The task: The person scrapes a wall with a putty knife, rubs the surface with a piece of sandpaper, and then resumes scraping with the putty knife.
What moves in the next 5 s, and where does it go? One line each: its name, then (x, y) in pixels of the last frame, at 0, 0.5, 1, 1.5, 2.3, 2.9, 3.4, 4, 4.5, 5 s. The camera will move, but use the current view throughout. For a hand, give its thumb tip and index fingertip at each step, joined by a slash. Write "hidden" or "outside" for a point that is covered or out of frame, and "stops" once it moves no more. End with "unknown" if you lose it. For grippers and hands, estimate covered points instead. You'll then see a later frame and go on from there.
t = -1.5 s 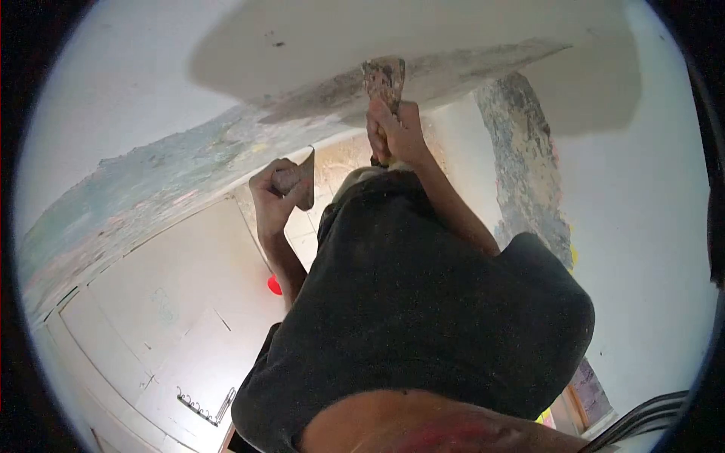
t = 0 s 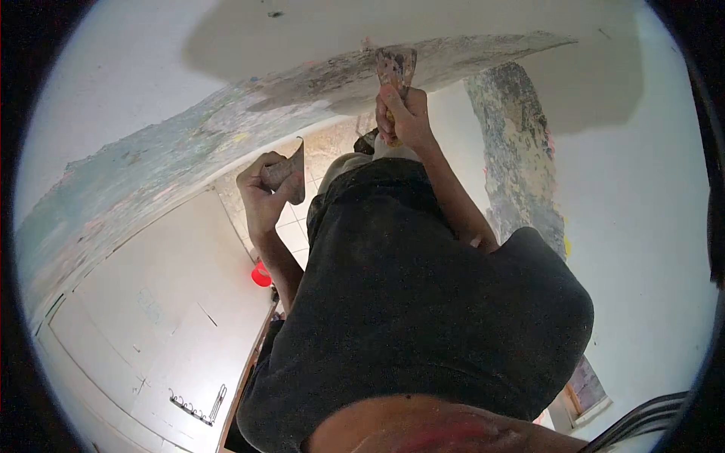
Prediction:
paint-stained putty knife: (395, 82) (391, 82) (392, 76) (393, 73) (388, 83) (381, 82) stops
wide gray metal scraper: (287, 173) (288, 171) (287, 174) (286, 176) (284, 179) (286, 182) (285, 181) (281, 184) (277, 187) (273, 181)
left hand: (297, 174)/(286, 164) (300, 173)/(291, 162) (297, 173)/(286, 162) (300, 180)/(287, 170) (295, 178)/(283, 168) (297, 183)/(285, 173) (293, 182)/(284, 173) (294, 190)/(283, 179) (289, 190)/(276, 178) (283, 180)/(271, 173)
right hand: (383, 85)/(383, 113) (379, 84)/(379, 114) (375, 81)/(379, 113) (375, 90)/(379, 118) (374, 92)/(383, 119) (367, 94)/(378, 127) (366, 89)/(373, 115) (367, 92)/(373, 122) (366, 87)/(375, 116) (365, 88)/(376, 126)

